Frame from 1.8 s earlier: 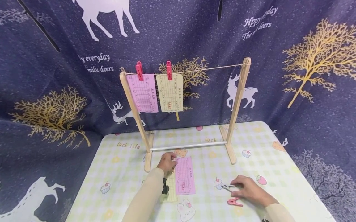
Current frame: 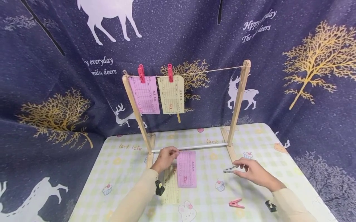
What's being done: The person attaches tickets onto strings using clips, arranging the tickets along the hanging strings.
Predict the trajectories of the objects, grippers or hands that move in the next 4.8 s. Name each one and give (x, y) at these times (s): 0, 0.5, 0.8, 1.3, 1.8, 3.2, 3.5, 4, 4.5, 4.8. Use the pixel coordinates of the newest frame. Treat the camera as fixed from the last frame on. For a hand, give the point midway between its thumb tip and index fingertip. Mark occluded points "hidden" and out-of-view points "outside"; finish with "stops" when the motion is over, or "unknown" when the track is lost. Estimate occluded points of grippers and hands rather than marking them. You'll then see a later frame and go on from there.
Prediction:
pink paper ticket: (187, 169) (188, 162) (189, 157) (189, 147) (189, 140) (196, 114) (198, 108) (199, 103) (199, 98) (201, 95)
grey clothes clip: (230, 170) (236, 161) (236, 157) (237, 147) (234, 139) (228, 103) (229, 97) (226, 86) (220, 75) (214, 69)
left hand: (179, 154) (179, 148) (178, 142) (178, 132) (179, 125) (184, 99) (186, 93) (188, 86) (188, 80) (188, 78)
right hand: (233, 169) (237, 160) (237, 157) (237, 146) (235, 138) (229, 103) (229, 95) (226, 83) (220, 70) (215, 65)

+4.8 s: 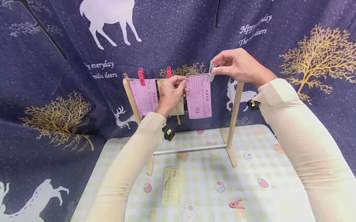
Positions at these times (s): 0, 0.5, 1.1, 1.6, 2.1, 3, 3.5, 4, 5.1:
grey clothes clip: (212, 72) (204, 66) (201, 68) (200, 71) stops
left hand: (187, 80) (187, 79) (188, 79) (188, 80) (188, 81) (185, 83) (180, 96) (174, 115) (167, 149)
right hand: (212, 67) (205, 62) (201, 64) (199, 68) (198, 69) (209, 69) (216, 96) (226, 121) (233, 161)

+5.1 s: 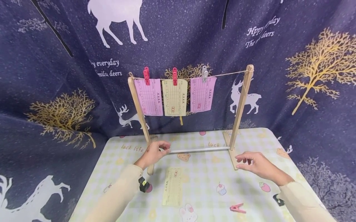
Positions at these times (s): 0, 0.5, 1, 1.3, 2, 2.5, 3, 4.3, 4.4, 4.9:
pinkish red clothes clip: (237, 209) (237, 209) (237, 209) (237, 209) (236, 207) (237, 207) (237, 206) (234, 202) stops
left hand: (170, 149) (168, 161) (167, 165) (167, 166) (168, 167) stops
right hand: (236, 164) (238, 177) (238, 190) (239, 197) (240, 208) (241, 208) (241, 207) (239, 204) stops

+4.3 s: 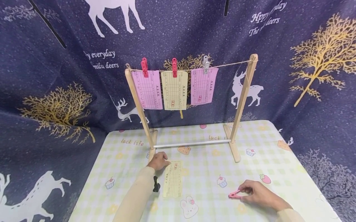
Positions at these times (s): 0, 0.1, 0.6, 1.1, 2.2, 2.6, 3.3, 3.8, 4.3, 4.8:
yellow paper ticket: (172, 179) (173, 179) (173, 178) (173, 179) (176, 165) (177, 155) (186, 141) (194, 132) (200, 124) (210, 110)
pinkish red clothes clip: (235, 195) (235, 195) (235, 194) (234, 193) (240, 167) (244, 159) (243, 147) (243, 134) (245, 120) (249, 105)
left hand: (168, 162) (167, 163) (167, 164) (167, 163) (169, 151) (170, 143) (177, 128) (183, 117) (191, 108) (201, 97)
right hand: (240, 197) (239, 196) (239, 196) (238, 194) (243, 167) (243, 158) (244, 147) (245, 134) (247, 120) (252, 104)

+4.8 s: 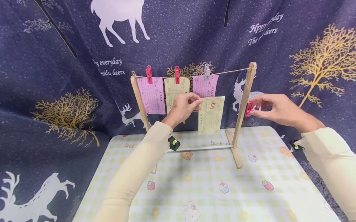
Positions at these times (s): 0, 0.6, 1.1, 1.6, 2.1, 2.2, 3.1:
yellow paper ticket: (211, 114) (221, 103) (228, 98) (230, 93) (232, 91) stops
pinkish red clothes clip: (249, 109) (247, 93) (245, 79) (245, 67) (242, 62) (241, 62) (238, 65)
left hand: (202, 102) (212, 89) (219, 83) (221, 78) (223, 75) stops
right hand: (252, 109) (250, 92) (249, 76) (248, 62) (245, 57) (245, 57) (240, 61)

